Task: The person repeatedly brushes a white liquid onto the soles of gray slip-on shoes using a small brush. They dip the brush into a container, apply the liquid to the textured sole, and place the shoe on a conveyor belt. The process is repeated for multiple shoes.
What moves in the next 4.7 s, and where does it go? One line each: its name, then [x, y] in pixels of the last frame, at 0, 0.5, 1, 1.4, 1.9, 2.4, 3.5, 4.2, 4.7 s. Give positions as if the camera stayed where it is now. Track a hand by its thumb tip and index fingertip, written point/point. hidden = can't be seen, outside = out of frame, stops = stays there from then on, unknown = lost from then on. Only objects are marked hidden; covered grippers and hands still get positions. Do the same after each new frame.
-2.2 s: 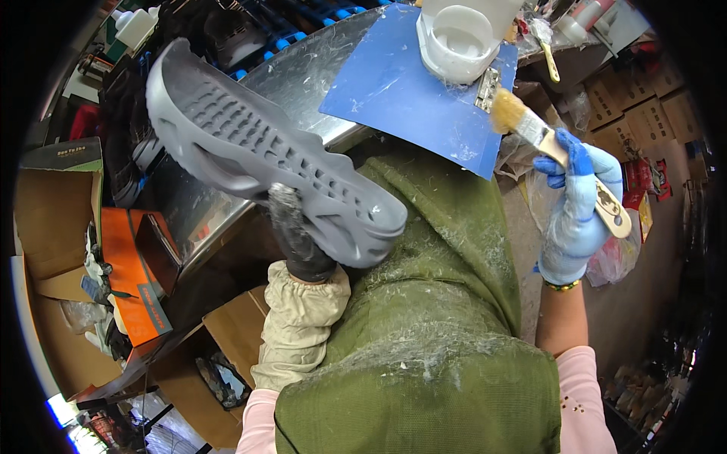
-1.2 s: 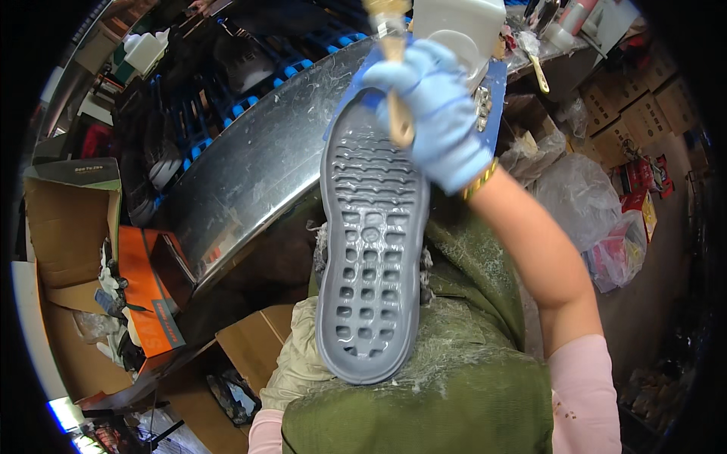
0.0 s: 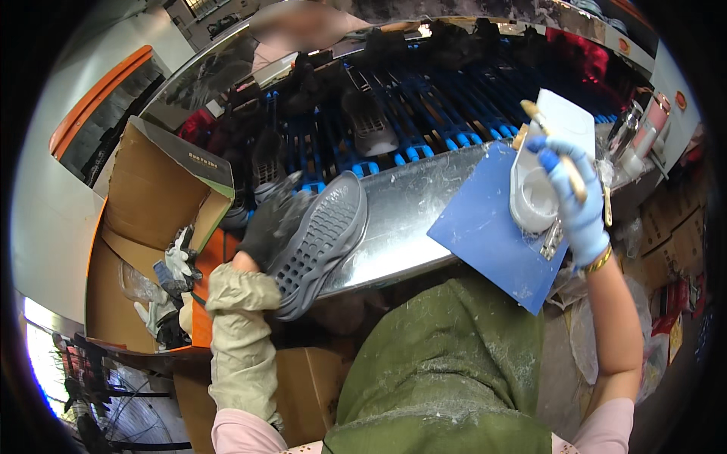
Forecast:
wooden-handled brush: [554, 150] [563, 105] [579, 122] [583, 205] [589, 207] [457, 260] [484, 286] [565, 207] [493, 300]
stacked gray shoe soles: hidden hidden [374, 140] [446, 323] [441, 290] [436, 294] [437, 300] [444, 283] [448, 280]
left hand: [307, 216]/[314, 192] [275, 166]/[259, 158] [339, 181]/[332, 175] [396, 360]/[400, 349] [415, 303]/[455, 306] [403, 311]/[440, 311] [415, 312]/[444, 314] [406, 299]/[447, 295] [418, 299]/[447, 299]
right hand: [550, 161]/[542, 143] [574, 98]/[558, 94] [580, 119]/[569, 110] [583, 195]/[574, 192] [588, 199]/[577, 199] [448, 258]/[449, 262] [467, 296]/[462, 298] [556, 200]/[552, 203] [501, 291]/[488, 299]

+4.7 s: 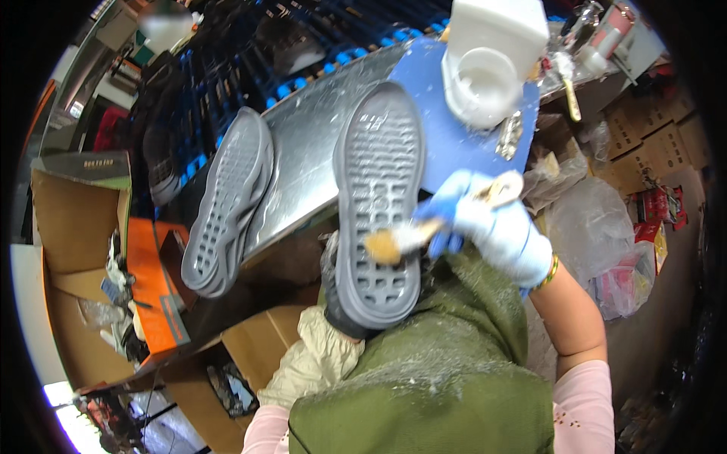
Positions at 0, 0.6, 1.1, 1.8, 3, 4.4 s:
wooden-handled brush: [441, 222] [495, 96] [530, 124] [447, 95] [474, 163] [280, 260]
stacked gray shoe soles: [381, 204] [380, 207] [386, 217] [399, 228] [384, 215] [383, 180]
left hand: [353, 234]/[389, 226] [354, 235]/[394, 227] [368, 237]/[410, 225] [387, 240]/[417, 224] [356, 217]/[400, 208] [360, 237]/[405, 231]
right hand: [450, 209]/[434, 221] [482, 102]/[476, 100] [544, 104]/[524, 103] [429, 106]/[423, 104] [447, 162]/[447, 165] [310, 295]/[294, 290]

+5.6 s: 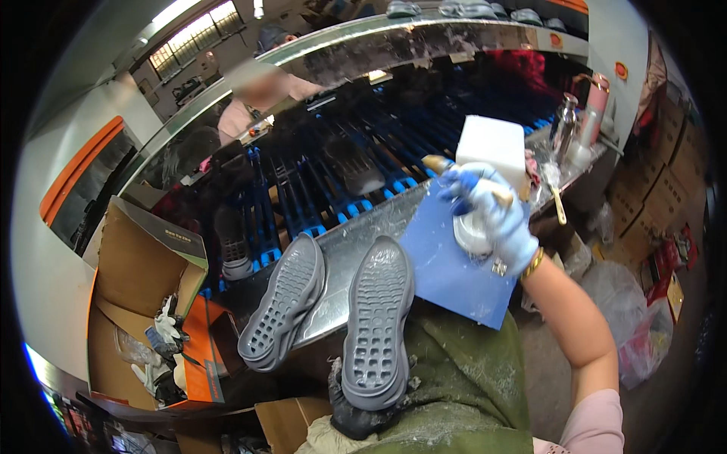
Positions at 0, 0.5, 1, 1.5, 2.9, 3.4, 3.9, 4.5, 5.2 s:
wooden-handled brush: [468, 182] [481, 123] [483, 128] [481, 128] [491, 129] [484, 131] [473, 131] [500, 133] [447, 315]
stacked gray shoe soles: [283, 302] [286, 297] [289, 292] [318, 265] [399, 19] [390, 19] [330, 29] [285, 309] [287, 301]
stacked gray shoe soles: [377, 321] [322, 22] [351, 16] [351, 16] [351, 16] [351, 16] hidden hidden hidden
left hand: [342, 353]/[383, 344] [269, 55]/[333, 43] [299, 298]/[274, 246] [322, 310]/[298, 260] [316, 16]/[325, 11] [348, 22]/[352, 19] [241, 66]/[258, 55] [253, 357]/[237, 347] [411, 312]/[402, 283]
right hand: [468, 182]/[452, 176] [482, 117]/[476, 116] [477, 122]/[469, 118] [476, 125]/[468, 119] [475, 132]/[470, 127] [479, 135]/[473, 127] [477, 130]/[472, 125] [513, 121]/[494, 118] [411, 324]/[407, 300]

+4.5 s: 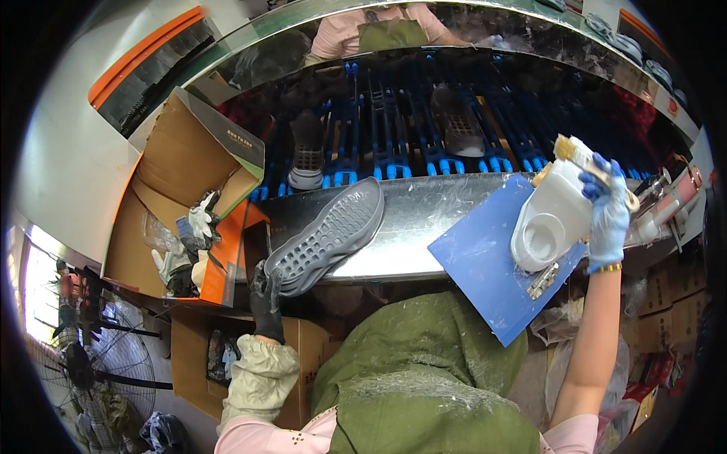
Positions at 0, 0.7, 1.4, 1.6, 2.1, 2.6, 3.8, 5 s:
wooden-handled brush: [596, 176] [476, 322] [598, 334] [624, 308] [507, 344] [500, 364] [487, 374] [562, 370]
left hand: [279, 272]/[266, 257] [448, 303]/[450, 270] [451, 334]/[445, 342] [450, 302]/[435, 340] [444, 328]/[466, 339] [445, 368]/[465, 373] [461, 366]/[475, 356] [432, 280]/[496, 297]
right hand: [613, 173]/[598, 158] [443, 314]/[450, 293] [609, 310]/[598, 311] [618, 296]/[619, 295] [482, 334]/[479, 306] [478, 361]/[476, 341] [475, 357]/[484, 339] [542, 348]/[543, 342]

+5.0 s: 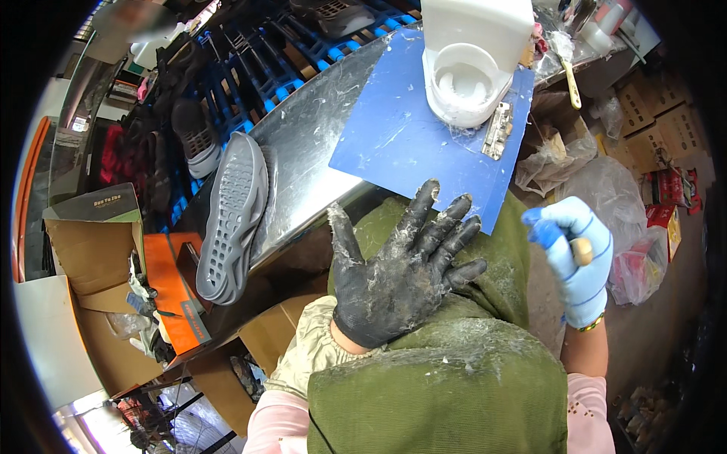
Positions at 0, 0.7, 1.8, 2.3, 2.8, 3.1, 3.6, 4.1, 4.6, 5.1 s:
wooden-handled brush: [579, 250] [433, 302] [433, 323] [533, 296] [468, 329] [491, 301] [472, 331] [508, 281] [518, 289] [470, 341]
right hand: [538, 227]/[535, 218] [401, 293]/[409, 279] [407, 320]/[416, 309] [496, 272]/[497, 249] [442, 308]/[450, 300] [486, 276]/[489, 269] [447, 319]/[448, 288] [500, 261]/[500, 254] [482, 287]/[481, 267] [450, 319]/[457, 314]

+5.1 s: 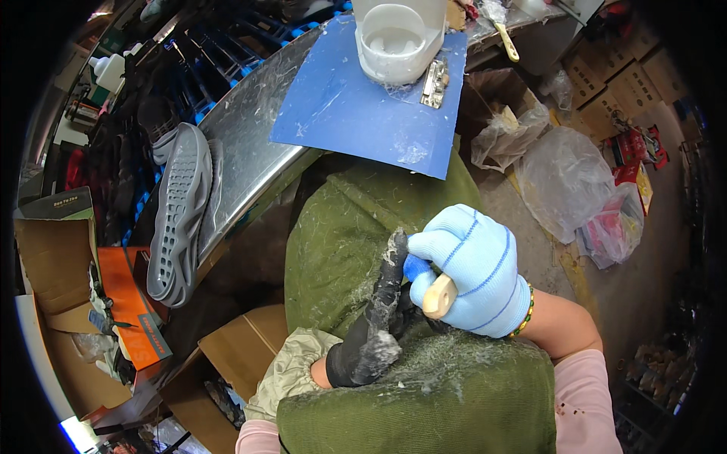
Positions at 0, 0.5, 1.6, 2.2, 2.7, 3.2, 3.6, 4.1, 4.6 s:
wooden-handled brush: [445, 289] [478, 280] [445, 282] [463, 283] [587, 162] [501, 300] [490, 301] [484, 305] [501, 326]
left hand: [401, 327]/[433, 276] [414, 323]/[420, 264] [394, 312]/[394, 288] [403, 317]/[418, 276] [427, 306]/[447, 290] [435, 303]/[441, 279] [437, 319]/[444, 291] [438, 328]/[442, 301] [451, 344]/[457, 324]
right hand: [414, 268]/[419, 255] [434, 266]/[421, 236] [422, 297]/[421, 288] [431, 306]/[437, 289] [556, 160]/[556, 123] [466, 299]/[461, 278] [461, 310]/[462, 295] [461, 316]/[462, 303] [474, 338]/[478, 326]

